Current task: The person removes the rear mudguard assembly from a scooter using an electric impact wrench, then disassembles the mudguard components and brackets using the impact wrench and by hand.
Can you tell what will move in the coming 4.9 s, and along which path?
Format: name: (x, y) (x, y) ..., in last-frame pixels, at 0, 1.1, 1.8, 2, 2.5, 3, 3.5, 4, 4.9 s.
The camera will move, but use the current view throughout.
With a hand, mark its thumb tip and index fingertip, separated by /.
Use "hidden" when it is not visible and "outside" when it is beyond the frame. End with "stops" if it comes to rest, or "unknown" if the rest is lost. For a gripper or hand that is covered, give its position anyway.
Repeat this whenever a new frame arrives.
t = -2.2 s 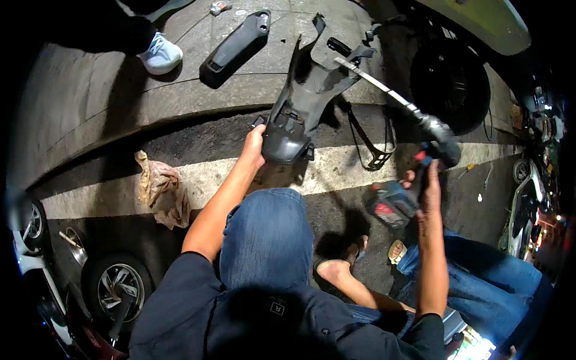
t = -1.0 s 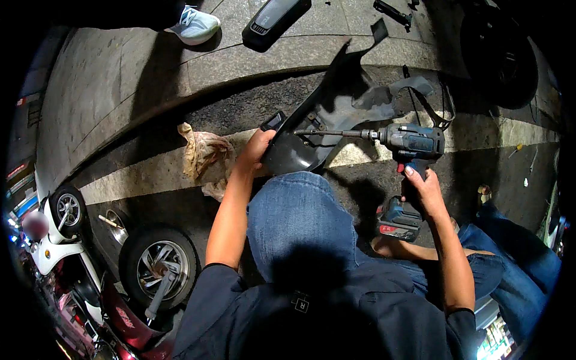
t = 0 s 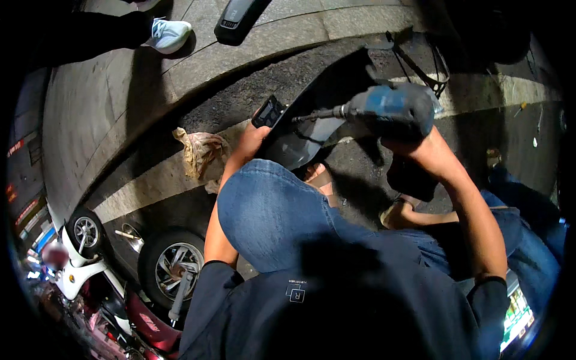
worn black plastic mudguard: (324, 103) (320, 91) (314, 89) (317, 88) (317, 86) (334, 84) (319, 64) stops
blue cordless impact wrench: (403, 130) (403, 138) (410, 137) (407, 136) (412, 142) (396, 148) (384, 155) (373, 152) (420, 124)
long metal socket extension: (320, 114) (320, 115) (326, 115) (321, 113) (321, 111) (327, 123) (319, 117) (325, 129) (330, 87)
black license plate holder: (268, 113) (262, 106) (254, 109) (257, 108) (255, 99) (271, 69) (282, 102) hidden hidden
left hand: (269, 131)/(274, 112) (266, 120)/(272, 118) (259, 114)/(270, 117) (258, 125)/(273, 122) (272, 137)/(278, 130) (284, 108)/(279, 90) (306, 143)/(299, 129) (299, 151)/(296, 140) (345, 84)/(353, 85)
right hand: (389, 146)/(388, 118) (391, 143)/(388, 131) (401, 137)/(393, 131) (399, 135)/(390, 130) (407, 138)/(397, 135) (387, 146)/(386, 141) (375, 158)/(378, 146) (365, 169)/(370, 147) (405, 148)/(405, 130)

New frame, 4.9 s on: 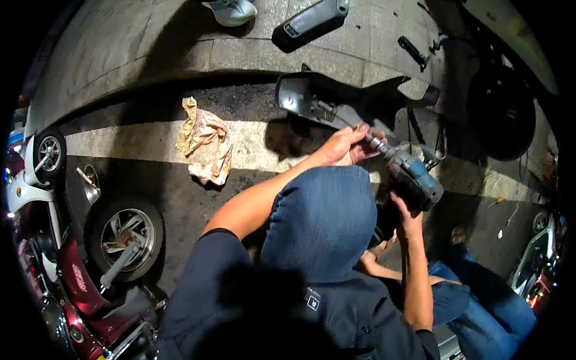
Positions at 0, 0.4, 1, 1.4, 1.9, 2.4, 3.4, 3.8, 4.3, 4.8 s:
worn black plastic mudguard: (351, 99) (351, 99) (351, 99) (340, 108) (340, 106) (338, 104) (340, 98) (343, 97) (341, 97) (335, 96)
blue cordless impact wrench: (412, 182) (413, 165) (411, 149) (406, 147) (404, 151) (406, 145) (406, 146) (402, 148) (393, 154) (391, 152)
long metal socket extension: (349, 124) (346, 119) (349, 111) (342, 109) (344, 109) (342, 107) (342, 104) (346, 105) (342, 104) (340, 104)
left hand: (366, 126)/(371, 130) (366, 119)/(373, 126) (323, 110)/(325, 111) (293, 84)/(286, 70) (291, 85)/(292, 82) (290, 83)/(293, 80) (318, 106)/(320, 106) (319, 85)/(320, 98) (311, 91)/(313, 95) (303, 96)/(306, 96)
right hand: (393, 197)/(397, 183) (396, 176)/(399, 167) (399, 145)/(395, 147) (397, 144)/(394, 143) (395, 149)/(390, 152) (397, 144)/(395, 146) (392, 147)/(389, 149) (390, 153)/(391, 146) (385, 153)/(385, 143) (382, 155)/(381, 143)

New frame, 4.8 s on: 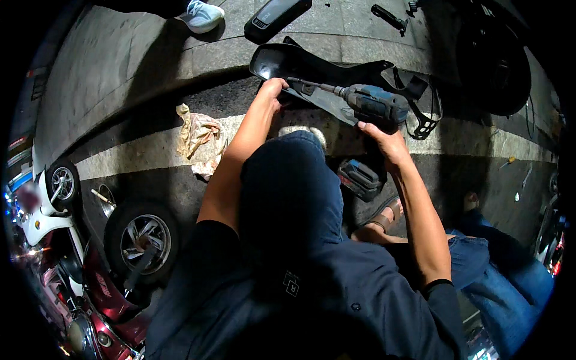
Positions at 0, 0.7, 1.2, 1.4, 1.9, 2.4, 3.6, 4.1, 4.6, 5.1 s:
blue cordless impact wrench: (373, 121) (375, 124) (375, 124) (373, 123) (364, 126) (360, 143) (375, 124) (380, 128) (376, 133) (371, 138)
long metal socket extension: (315, 85) (317, 87) (318, 87) (312, 86) (314, 92) hidden (322, 78) (327, 86) (321, 87) (317, 93)
black license plate holder: hidden hidden hidden hidden (291, 49) hidden hidden (283, 58) (282, 53) hidden
left hand: (286, 84)/(290, 83) (287, 85)/(289, 85) (287, 84)/(289, 83) (290, 87)/(292, 83) (285, 88)/(289, 85) (293, 100)/(288, 95) (289, 81)/(292, 84) (288, 104)/(291, 112) (273, 61)/(265, 52) (294, 78)/(280, 68)
right hand: (363, 125)/(362, 114) (363, 128)/(363, 118) (363, 129)/(360, 116) (366, 133)/(364, 120) (349, 134)/(359, 117) (344, 146)/(353, 124) (363, 122)/(357, 119) (373, 120)/(364, 123) (369, 130)/(363, 127) (359, 137)/(357, 129)

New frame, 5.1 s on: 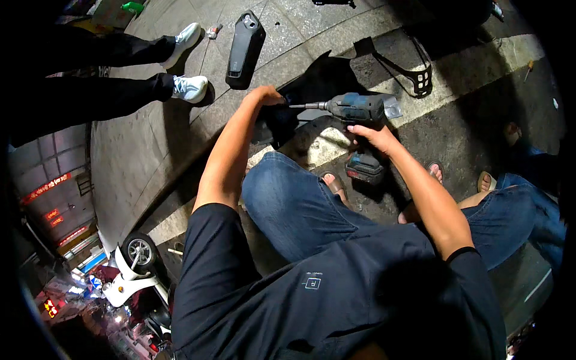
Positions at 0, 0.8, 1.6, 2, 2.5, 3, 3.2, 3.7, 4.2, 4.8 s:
worn black plastic mudguard: (311, 94) (300, 90) (298, 95) (300, 92) (291, 89) (293, 89) (297, 91) (309, 93) (325, 100) (334, 94)
blue cordless impact wrench: (362, 124) (349, 118) (346, 116) (349, 116) (358, 131) (376, 157) (382, 154) (363, 163) stops
long metal socket extension: (308, 106) (289, 107) (290, 110) (294, 109) (299, 106) stops
left hand: (285, 102)/(272, 99) (263, 105)/(261, 102) (265, 112)/(269, 105) (268, 110)/(273, 103) (263, 113)/(267, 111) (265, 107)/(266, 100) (270, 109)/(269, 94) (280, 125)/(280, 105) (313, 133)/(302, 110) (336, 158)/(324, 131)
right hand: (353, 129)/(352, 121) (331, 128)/(333, 117) (333, 125)/(335, 112) (338, 124)/(339, 111) (360, 129)/(357, 121) (375, 144)/(375, 148) (383, 149)/(391, 143) (360, 117)/(368, 110) (351, 104)/(352, 106) (333, 104)/(324, 107)

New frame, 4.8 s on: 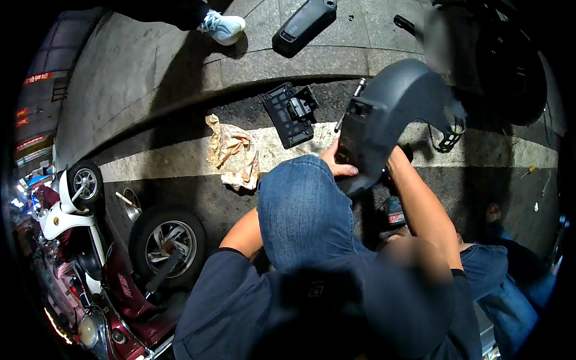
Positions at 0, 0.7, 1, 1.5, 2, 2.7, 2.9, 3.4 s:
worn black plastic mudguard: (389, 112) (396, 115) (394, 97) (397, 80) (212, 101) (183, 165) (179, 152) (179, 152)
left hand: (353, 171)/(349, 138) (350, 159)/(348, 136) (346, 140)/(343, 116) (370, 108)/(345, 67) (188, 155)/(203, 140) (165, 173)/(157, 173) (244, 117)/(239, 106) (300, 96)/(301, 84)
right hand: (370, 118)/(357, 115) (400, 117)/(389, 115) (406, 99)/(393, 95) (408, 85)/(397, 75) (363, 121)/(359, 124) (383, 138)/(383, 138) (388, 139)/(389, 134) (473, 160)/(478, 145)

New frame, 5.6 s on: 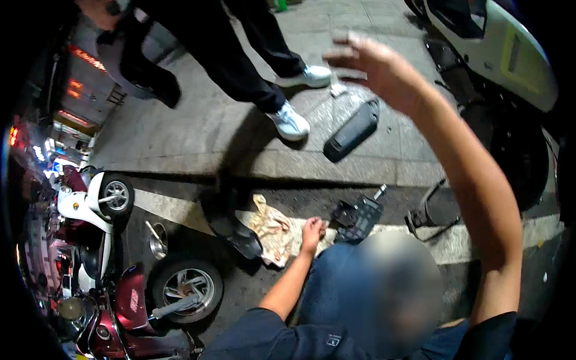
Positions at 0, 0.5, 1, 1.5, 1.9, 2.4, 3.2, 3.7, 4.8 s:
black U-shaped metal bracket: (430, 212) (430, 212) (430, 212) (430, 212) (430, 212) (420, 222) (423, 206) (538, 194) (471, 176)
glossy new black mudguard: (135, 63) (200, 74) (341, 167) (387, 172) (399, 191) (435, 172) (360, 131) (409, 152) (430, 188)
left hand: (307, 222)/(306, 218) (281, 194)/(287, 195) (280, 162)/(294, 149) (344, 136)/(353, 133) (373, 165)/(365, 153) (389, 131)/(381, 126) (361, 119)/(345, 105) (374, 133)/(369, 124) (399, 155)/(391, 141)
right hand: (340, 35)/(318, 40) (253, 87)/(273, 68) (441, 163)/(443, 162) (440, 230)/(455, 227) (509, 179)/(504, 180) (418, 226)/(414, 241) (438, 209)/(435, 213) (528, 191)/(526, 186) (473, 223)/(479, 214)

